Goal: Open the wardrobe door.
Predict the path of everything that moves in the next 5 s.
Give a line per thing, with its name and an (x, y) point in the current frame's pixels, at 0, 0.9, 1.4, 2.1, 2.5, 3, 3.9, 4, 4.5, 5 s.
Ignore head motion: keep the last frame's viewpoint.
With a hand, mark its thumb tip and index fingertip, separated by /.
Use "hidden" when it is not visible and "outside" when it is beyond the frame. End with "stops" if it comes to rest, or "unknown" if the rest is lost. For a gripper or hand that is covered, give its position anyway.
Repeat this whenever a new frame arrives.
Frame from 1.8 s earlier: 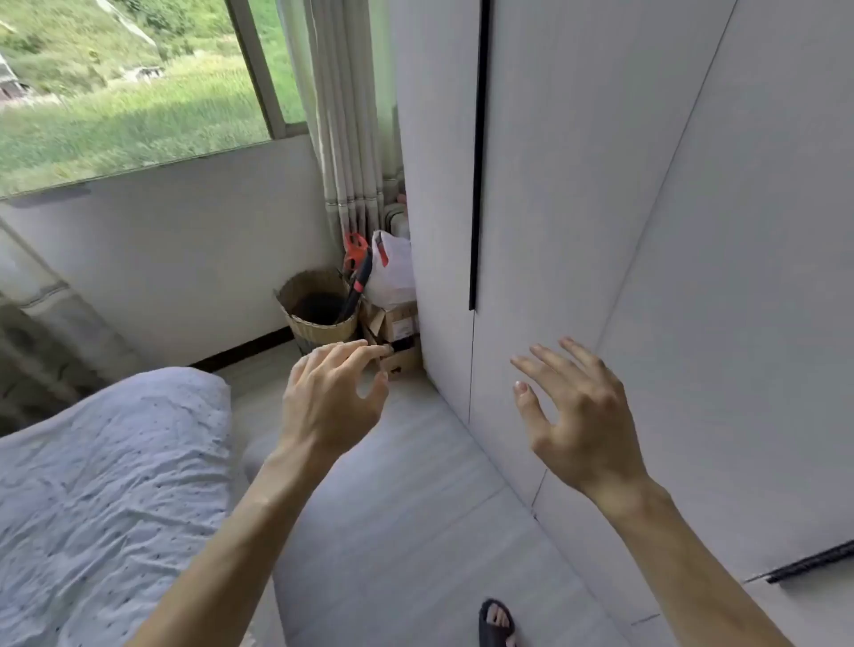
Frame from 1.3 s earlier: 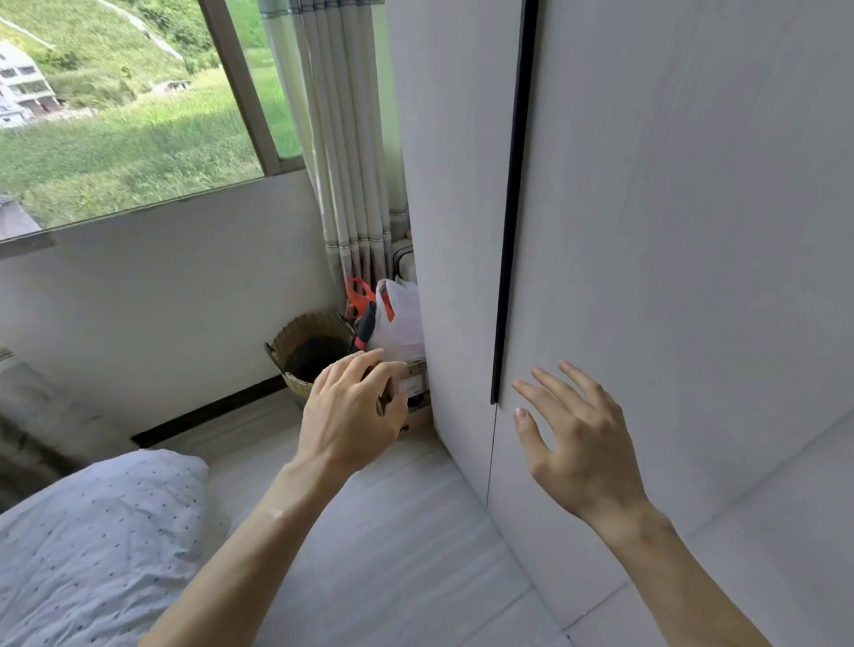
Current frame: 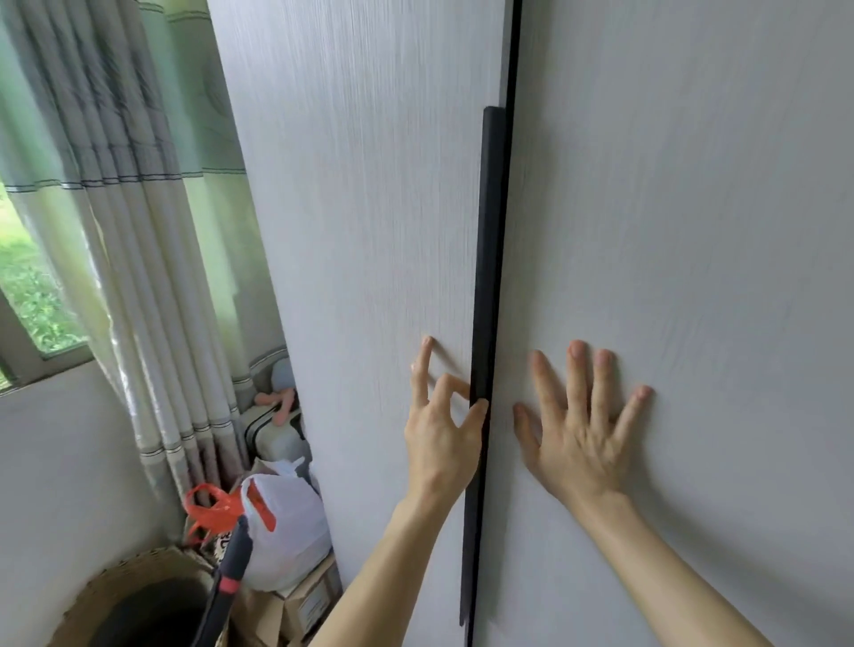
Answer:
wardrobe door with long black handle: (374, 293) (266, 305) (253, 301) (175, 326) stops
plain pale wardrobe door without handle: (681, 293) (681, 293) (681, 293) (681, 293) (762, 282) (738, 311) outside outside outside outside
left hand: (483, 400)/(474, 402) (59, 534)/outside outside (371, 460)/(378, 400) (512, 379)/(516, 388) (492, 429)/(501, 412) unknown
right hand: (528, 401)/(548, 351) (38, 620)/(110, 473) outside/(22, 456) (498, 483)/(505, 422) (616, 420)/(646, 366) (615, 444)/(640, 391) unknown

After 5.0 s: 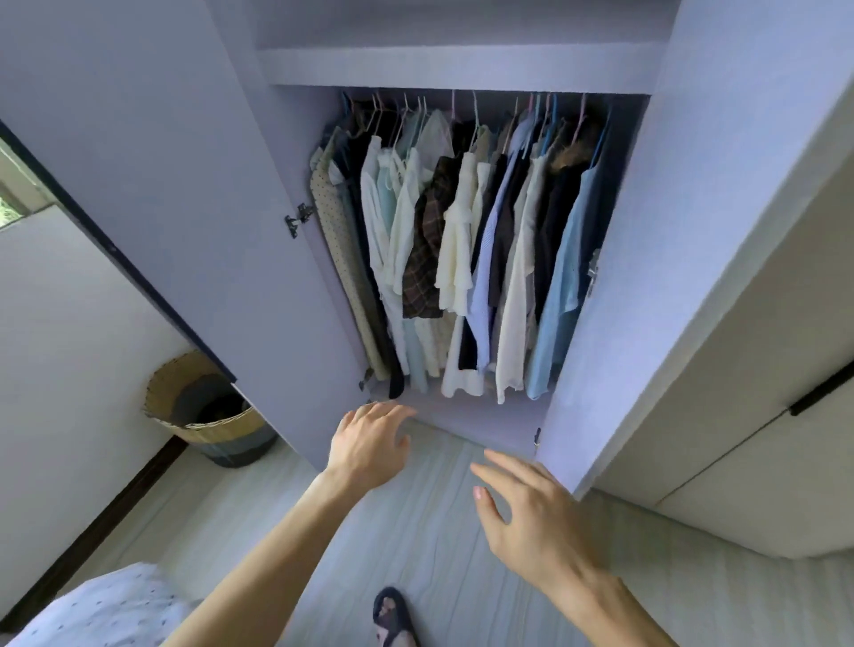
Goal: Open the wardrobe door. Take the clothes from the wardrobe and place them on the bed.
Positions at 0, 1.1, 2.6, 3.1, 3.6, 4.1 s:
blue jeans on black hanger: hidden hidden (320, 130) (321, 133) (313, 180) (295, 236)
left hand: (406, 430)/(416, 401) (284, 174)/(272, 143) (317, 131)/(316, 141) (311, 127)/(312, 137) (298, 167)/(298, 175) (262, 226)/(264, 232)
right hand: (481, 489)/(473, 470) (319, 101)/(317, 62) (342, 77)/(337, 39) (344, 76)/(339, 38) (341, 78)/(336, 35) (311, 189)/(318, 162)

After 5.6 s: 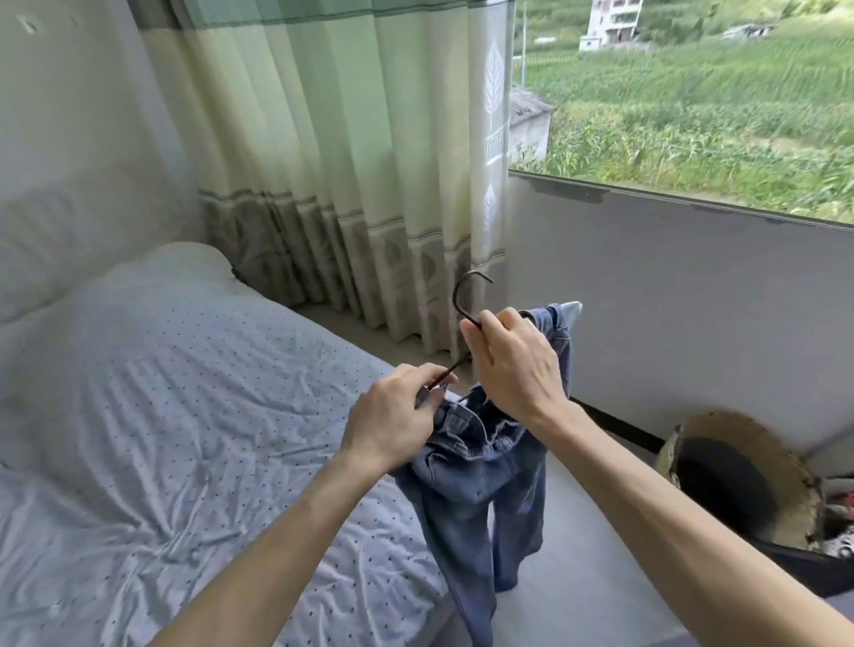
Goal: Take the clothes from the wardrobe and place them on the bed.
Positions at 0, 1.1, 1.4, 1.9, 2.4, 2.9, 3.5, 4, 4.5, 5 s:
blue jeans on black hanger: (483, 480) (248, 259) (311, 343) (389, 415) stops
left hand: (445, 386)/(451, 375) (281, 355)/(288, 350) (299, 374)/(290, 366) (351, 445)/(351, 426) (414, 380)/(414, 366) outside unknown
right hand: (466, 324)/(486, 341) (379, 432)/(398, 404) (377, 455)/(391, 416) (389, 453)/(395, 428) (466, 395)/(476, 385) outside unknown

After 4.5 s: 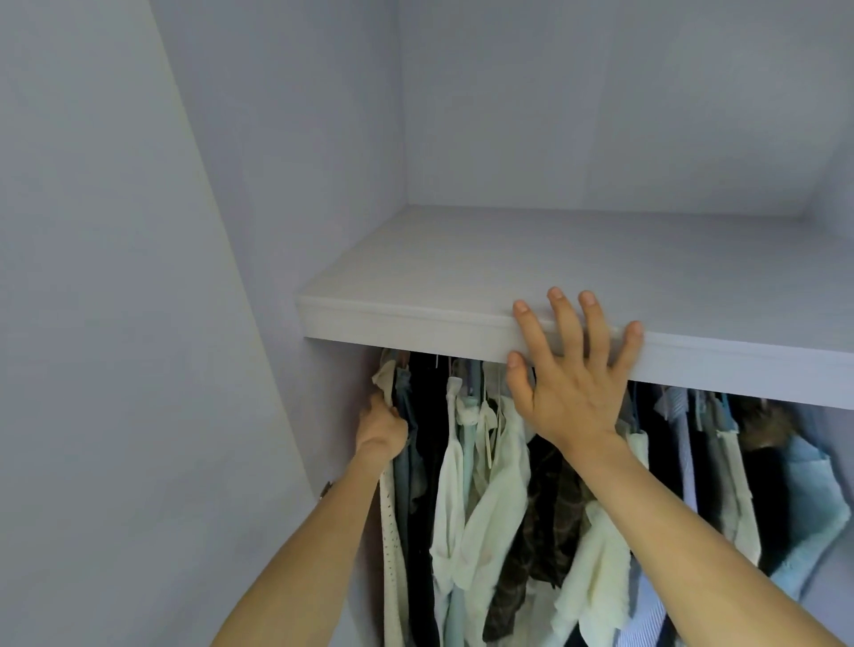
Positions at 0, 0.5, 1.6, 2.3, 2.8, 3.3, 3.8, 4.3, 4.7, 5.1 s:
cream polka-dot pants on blue hanger: (391, 527) (396, 534) outside hidden hidden hidden hidden hidden hidden hidden
left hand: (392, 413)/(380, 396) (376, 384)/(378, 365) outside unknown
right hand: (517, 346)/(528, 295) (519, 346)/(528, 296) (384, 587)/(401, 509) unknown

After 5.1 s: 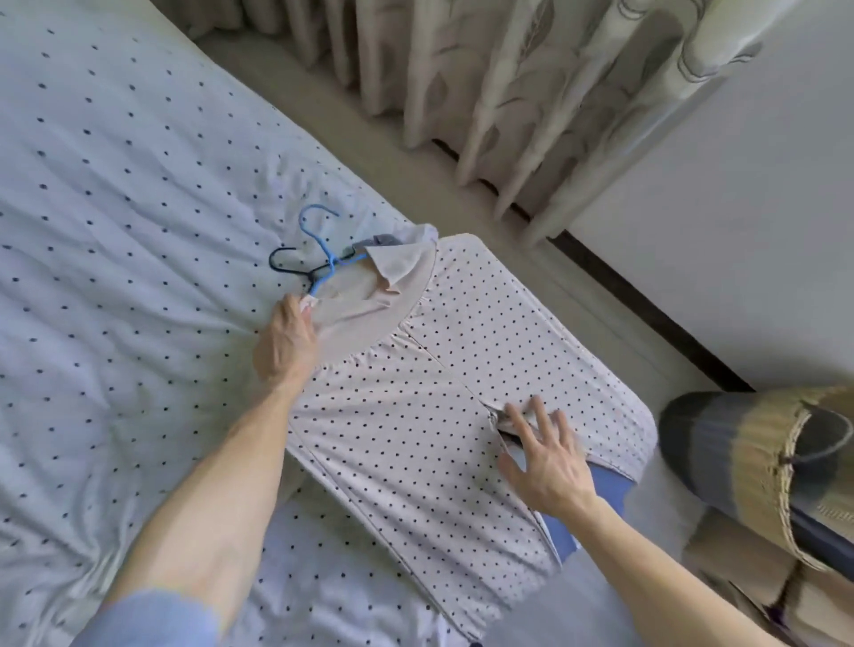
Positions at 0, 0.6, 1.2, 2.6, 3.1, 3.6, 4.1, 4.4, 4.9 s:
cream polka-dot pants on blue hanger: (454, 400) (454, 414) (458, 426) stops
left hand: (303, 310)/(292, 313) (309, 350)/(297, 338) (665, 547)/(674, 473) unknown
right hand: (498, 447)/(512, 400) (500, 462)/(506, 416) outside/(834, 602) unknown

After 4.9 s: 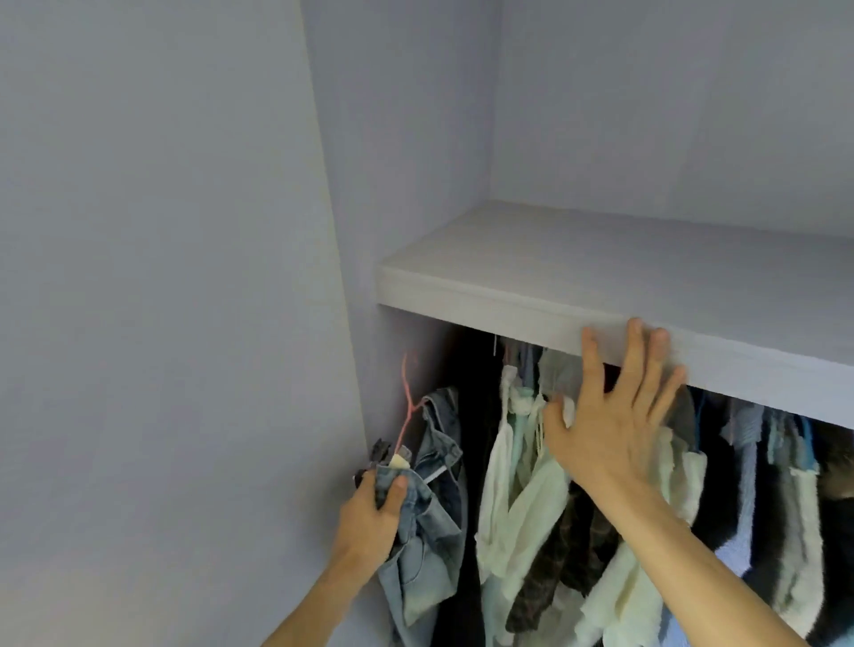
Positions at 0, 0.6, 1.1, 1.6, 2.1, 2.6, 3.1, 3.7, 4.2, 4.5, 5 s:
faded light blue jeans on pink hanger: (424, 527) outside hidden hidden hidden hidden hidden hidden hidden hidden hidden
left hand: (403, 477)/(403, 477) outside unknown
right hand: (560, 389)/(601, 328) outside unknown

